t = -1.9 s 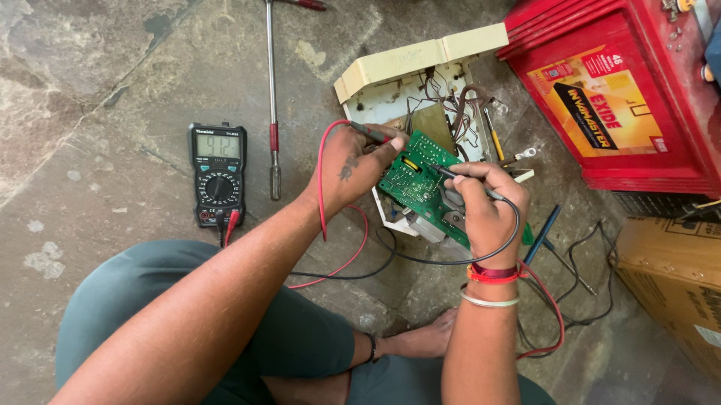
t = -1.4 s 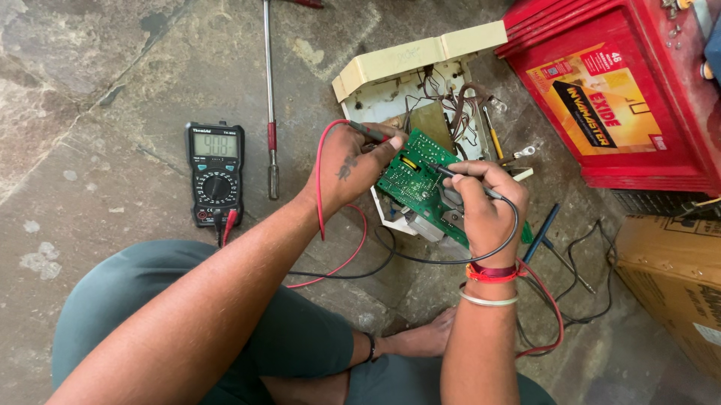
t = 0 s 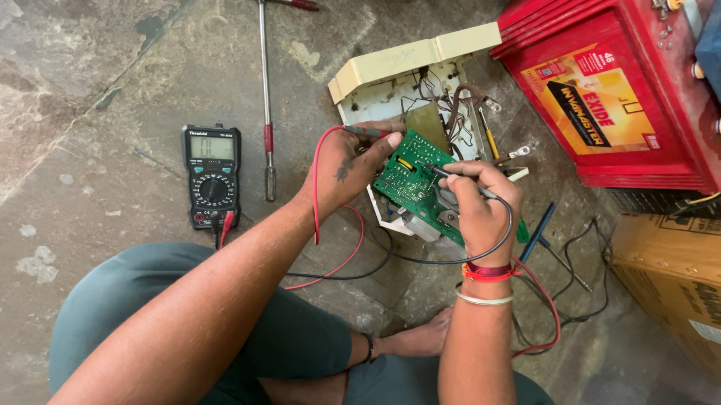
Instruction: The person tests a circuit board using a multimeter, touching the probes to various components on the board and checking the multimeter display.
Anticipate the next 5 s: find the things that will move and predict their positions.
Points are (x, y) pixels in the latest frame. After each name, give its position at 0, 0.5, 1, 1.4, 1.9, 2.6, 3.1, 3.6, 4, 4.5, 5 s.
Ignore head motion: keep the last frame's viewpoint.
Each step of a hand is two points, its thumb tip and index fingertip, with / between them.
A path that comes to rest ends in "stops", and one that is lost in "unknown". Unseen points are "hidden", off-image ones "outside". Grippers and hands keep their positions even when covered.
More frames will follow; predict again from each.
red multimeter probe: (367, 132) (369, 134) (383, 119) (389, 115) (387, 114) (386, 113) (388, 116) stops
black multimeter probe: (454, 178) (466, 164) (459, 174) (467, 179) (464, 179) (463, 181) (473, 170) (478, 171) (480, 173) (486, 175) (492, 181)
left hand: (397, 139)/(401, 130) (399, 142)/(400, 133) (409, 129)/(408, 125) (418, 128)/(408, 131) (416, 128)/(407, 134) (416, 128)/(407, 132) (418, 131)/(411, 133) stops
right hand: (457, 178)/(449, 168) (460, 164)/(458, 147) (457, 174)/(453, 159) (472, 178)/(460, 168) (470, 180)/(459, 171) (468, 182)/(455, 172) (474, 172)/(467, 156) (477, 172)/(472, 156) (478, 173)/(474, 159) (490, 175)/(481, 163) (496, 179)/(485, 170)

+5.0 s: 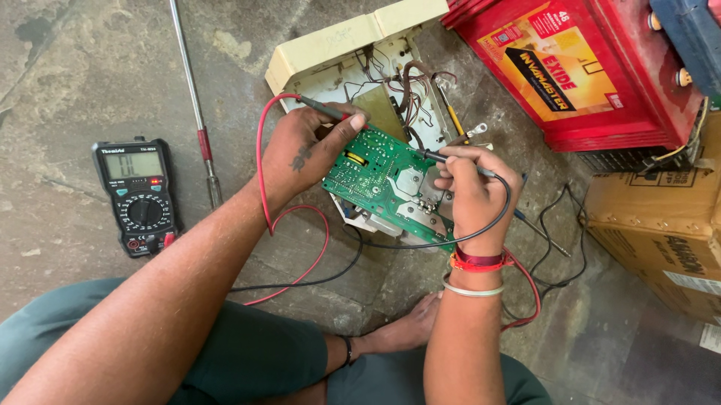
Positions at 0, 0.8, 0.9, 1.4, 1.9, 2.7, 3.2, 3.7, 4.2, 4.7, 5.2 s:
black multimeter probe: (453, 162) (456, 164) (457, 164) (442, 162) (435, 155) (429, 155) stops
right hand: (456, 159)/(444, 151) (460, 159)/(448, 154) (460, 159)/(448, 154) (444, 160)/(434, 151) (437, 155)/(429, 141) (428, 153)/(421, 138) (427, 154)/(421, 141) stops

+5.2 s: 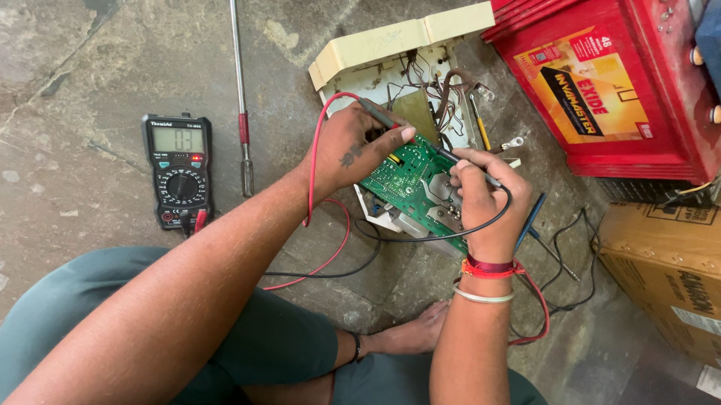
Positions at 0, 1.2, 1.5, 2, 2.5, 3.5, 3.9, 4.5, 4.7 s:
red multimeter probe: (381, 116) (379, 116) (380, 115) (378, 113) (373, 113) (396, 121) (394, 120) (399, 132) (397, 130)
left hand: (412, 136)/(404, 133) (409, 134)/(404, 132) (410, 135)/(403, 134) (408, 133)/(403, 132) (402, 133)/(395, 132) (409, 146)/(398, 152) (406, 153)/(398, 150) (415, 157)/(402, 161) (422, 154)/(412, 155)
right hand: (466, 164)/(456, 152) (474, 161)/(466, 146) (465, 163)/(459, 149) (463, 162)/(457, 147) (457, 161)/(451, 146) (370, 170)/(373, 176) (364, 170)/(367, 176) (368, 162)/(370, 169) (368, 163)/(370, 169)

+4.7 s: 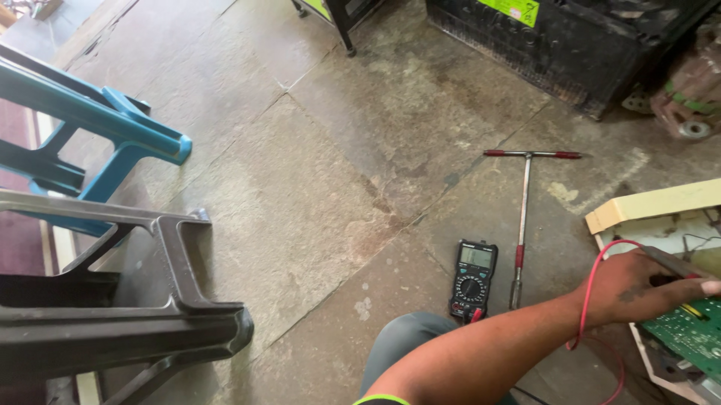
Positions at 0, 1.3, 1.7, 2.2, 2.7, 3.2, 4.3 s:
red multimeter probe: (670, 262) (642, 242) (638, 242) (639, 243) (635, 236) stops
left hand: (708, 291)/(698, 292) (681, 263)/(679, 264) (681, 261)/(680, 263) (681, 262)/(679, 261) (675, 255)/(676, 272) (678, 255)/(679, 269) (681, 254)/(672, 270)
right hand: (635, 293)/(638, 301) outside outside outside outside outside outside

